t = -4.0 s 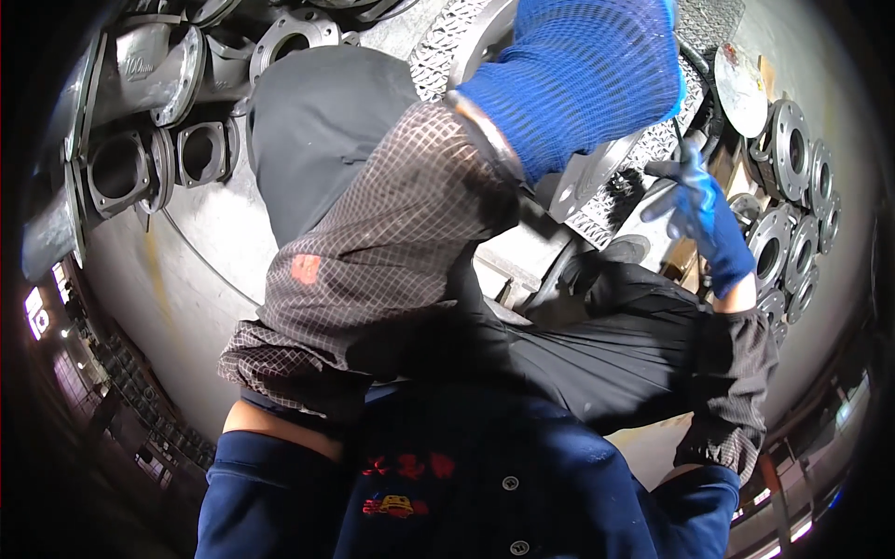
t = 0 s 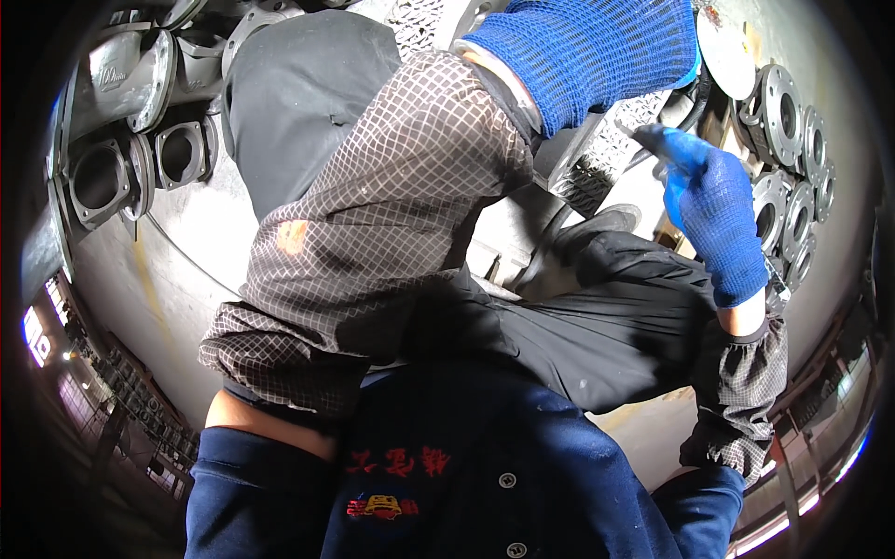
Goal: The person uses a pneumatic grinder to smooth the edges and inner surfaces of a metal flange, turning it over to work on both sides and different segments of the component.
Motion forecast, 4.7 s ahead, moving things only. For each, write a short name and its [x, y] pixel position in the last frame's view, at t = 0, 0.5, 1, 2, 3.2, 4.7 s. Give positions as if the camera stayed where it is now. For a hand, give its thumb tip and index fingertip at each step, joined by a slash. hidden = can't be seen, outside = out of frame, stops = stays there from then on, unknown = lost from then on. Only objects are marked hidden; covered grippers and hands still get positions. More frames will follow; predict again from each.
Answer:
gray metal flanged valve body: hidden hidden [556, 144] [561, 143] [556, 143] [572, 55]
slim dark hand tool with white tip: [773, 273] [771, 215] [780, 186] [787, 132] [783, 154] [686, 97]
right hand: [670, 161]/[647, 130] [642, 124]/[644, 119] [644, 119]/[640, 105] [627, 112]/[639, 108] [628, 112]/[630, 108] [671, 96]/[642, 89]

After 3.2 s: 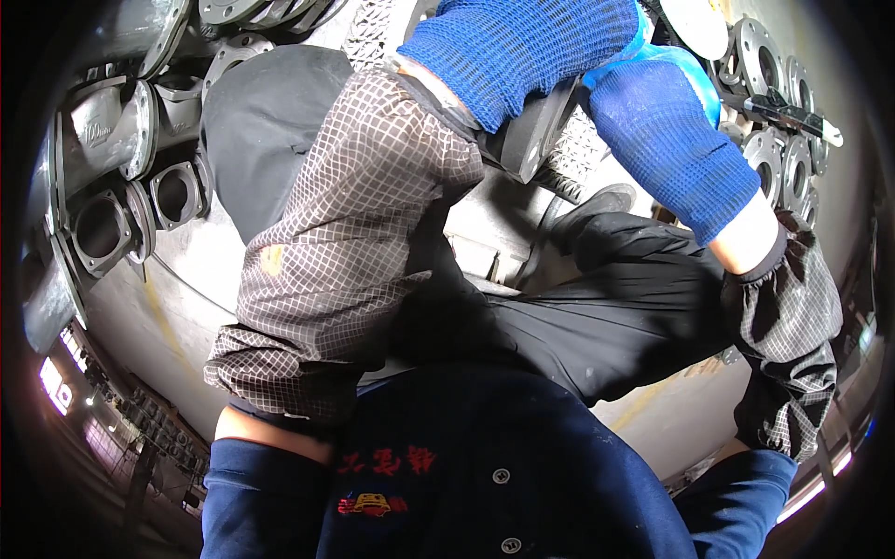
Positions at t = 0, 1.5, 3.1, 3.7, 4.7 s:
gray metal flanged valve body: [531, 133] [545, 33] [575, 36] [622, 54] [752, 378]
slim dark hand tool with white tip: [772, 112] [664, 67] hidden hidden [730, 354]
left hand: outside outside outside outside [740, 341]/[739, 330]
right hand: [606, 91]/[608, 87] [647, 68]/[619, 66] outside outside/[607, 6] [728, 351]/[726, 347]

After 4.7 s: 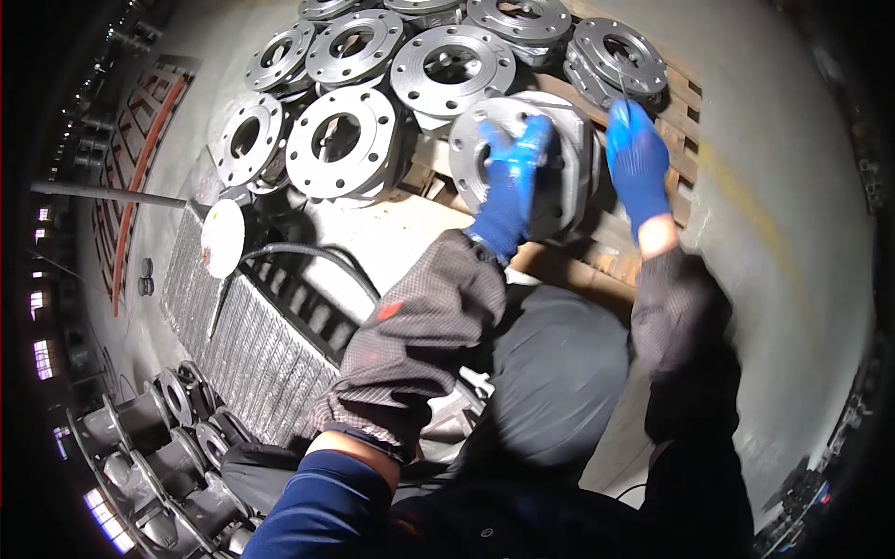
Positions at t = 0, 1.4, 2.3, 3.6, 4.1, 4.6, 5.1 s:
gray metal flanged valve body: [529, 165] [579, 129] [567, 117] stops
slim dark hand tool with white tip: [624, 105] [607, 216] [605, 241] [238, 306] [152, 348] [164, 355] [685, 92]
dark air hose with nozzle: [308, 252] [308, 252] [308, 252] [347, 294] [319, 329] [383, 351] [682, 179]
left hand: [555, 125]/[554, 115] [533, 130]/[520, 135] [273, 485]/[295, 477] [260, 340]/[255, 339] [137, 413]/[132, 397] [176, 377]/[210, 338] [593, 345]/[576, 334]
right hand: [613, 115]/[617, 111] [622, 169]/[605, 170] [593, 194]/[575, 208] [248, 309]/[234, 297] [184, 370]/[177, 348] [242, 410]/[256, 382] outside

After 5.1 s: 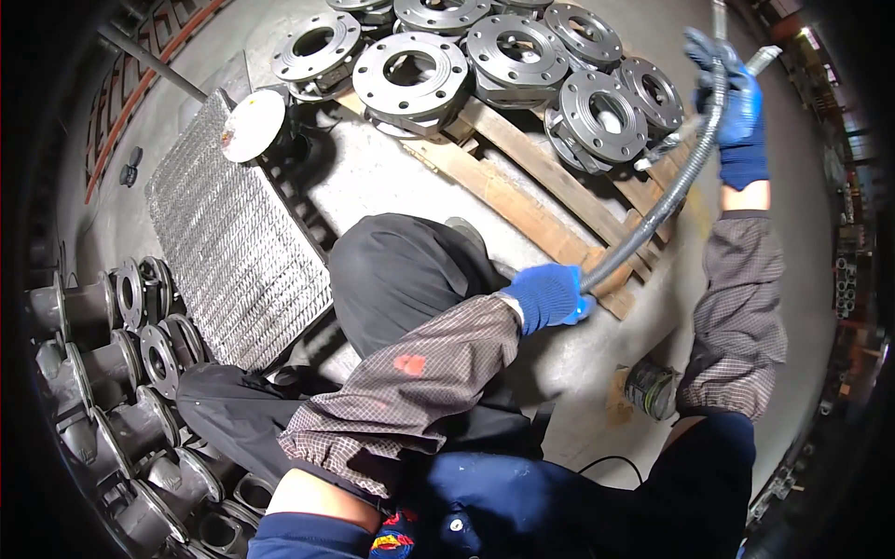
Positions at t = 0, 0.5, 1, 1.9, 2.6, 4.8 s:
gray metal flanged valve body: [169, 355] [169, 355] [169, 355] [169, 355] [169, 355] [190, 370]
slim dark hand tool with white tip: [699, 119] [638, 112] [631, 105] [631, 105] [650, 99] [290, 232]
dark air hose with nozzle: [674, 193] [680, 243] [676, 226] [674, 228] [656, 238] [228, 213]
left hand: [586, 300]/[570, 292] [619, 262]/[616, 263] [631, 253]/[630, 252] [626, 256]/[628, 255] [584, 99]/[584, 98] [186, 373]/[186, 371]
right hand: [711, 58]/[684, 42] [651, 124]/[642, 117] [647, 103]/[634, 95] [651, 105]/[639, 98] [649, 124]/[617, 104] [297, 241]/[306, 229]

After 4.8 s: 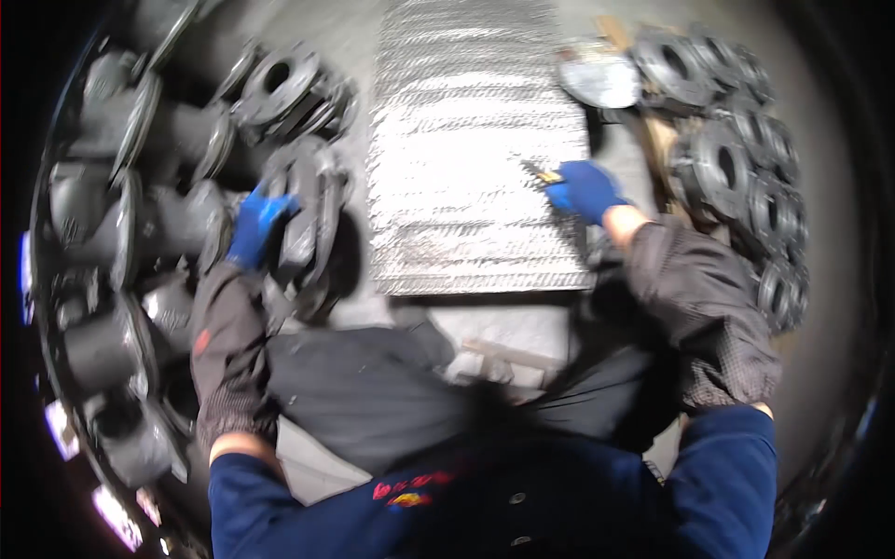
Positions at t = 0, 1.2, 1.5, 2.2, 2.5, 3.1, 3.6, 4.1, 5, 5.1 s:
gray metal flanged valve body: [305, 210] [459, 250] [446, 234] [451, 232] [452, 228] [441, 241] [441, 241] [449, 236] [466, 228] [464, 232]
slim dark hand tool with white tip: [545, 176] [568, 238] [575, 237] [575, 246] [573, 190] [606, 246] [594, 238] [578, 209] [561, 231] [563, 236]
left hand: [299, 210]/[298, 207] [427, 257]/[418, 219] [368, 246]/[372, 251] [369, 218]/[375, 223] [371, 207]/[372, 210] [513, 364]/[505, 322] [497, 361]/[490, 348] [393, 247]/[386, 243] [383, 230]/[382, 242] [388, 227]/[383, 235]
right hand: [551, 191]/[559, 185] [561, 201]/[552, 198] [549, 197]/[542, 193] [537, 203]/[533, 219] [570, 180]/[563, 182] [540, 173]/[530, 173] [536, 254]/[507, 237] [520, 158]/[513, 142] [518, 172]/[512, 180] [522, 177]/[516, 188]

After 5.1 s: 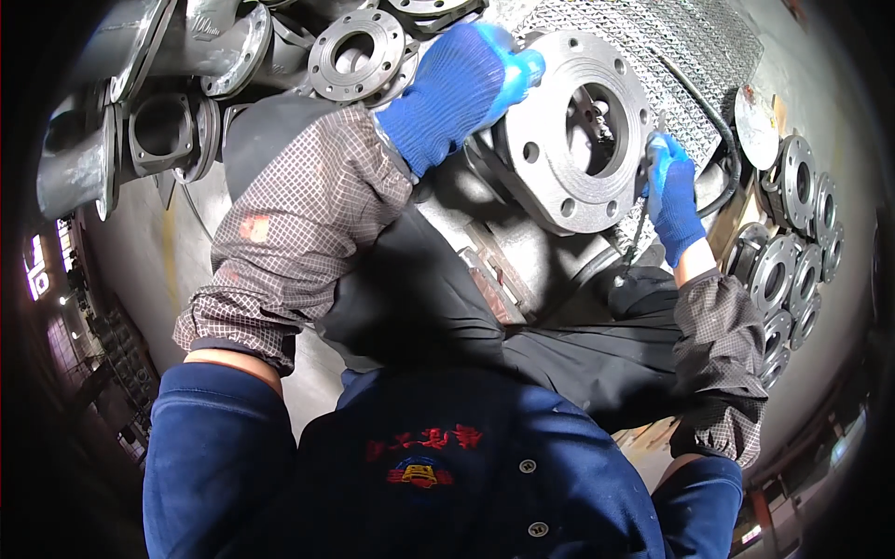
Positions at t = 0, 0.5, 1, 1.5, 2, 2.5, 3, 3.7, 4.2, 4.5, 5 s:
gray metal flanged valve body: [571, 133] [599, 184] [615, 162] [599, 145] [615, 138] [626, 139] [632, 137] [633, 161] [632, 159] [640, 157] [630, 147]
slim dark hand tool with white tip: [646, 207] [616, 266] [601, 244] [610, 242] [673, 188] [757, 190] [754, 191] [777, 302] [778, 277] [781, 268] [788, 250]
left hand: [540, 67]/[516, 71] [633, 110]/[628, 93] [672, 126]/[681, 81] [612, 109]/[618, 56] [642, 132]/[655, 72] [650, 138]/[654, 80] [643, 134]/[656, 80] [669, 158]/[690, 103] [663, 173]/[697, 113] [659, 179]/[697, 114] [647, 184]/[696, 115]
right hand: [654, 136]/[640, 139] [622, 173]/[618, 174] [625, 186]/[607, 182] [635, 193]/[619, 192] [670, 194]/[671, 171] [758, 203]/[759, 189] [755, 200]/[754, 185] [707, 247]/[681, 212] [690, 232]/[666, 205] [697, 223]/[671, 201] [691, 219]/[667, 203]

